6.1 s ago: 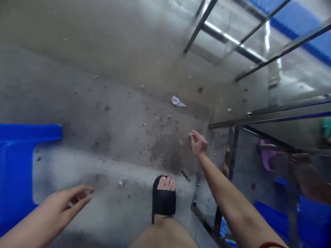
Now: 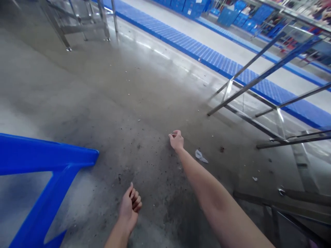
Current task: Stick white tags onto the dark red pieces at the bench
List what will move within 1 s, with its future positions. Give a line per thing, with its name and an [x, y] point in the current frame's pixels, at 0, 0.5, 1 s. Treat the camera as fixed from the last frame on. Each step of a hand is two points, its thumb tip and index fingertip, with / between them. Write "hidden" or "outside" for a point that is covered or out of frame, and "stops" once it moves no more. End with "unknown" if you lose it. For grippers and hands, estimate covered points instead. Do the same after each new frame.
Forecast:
left hand: [133, 183]/[138, 187] [131, 182]/[135, 187] [128, 168]/[133, 170]
right hand: [170, 133]/[173, 132] [168, 130]/[170, 129] [133, 167]/[135, 163]

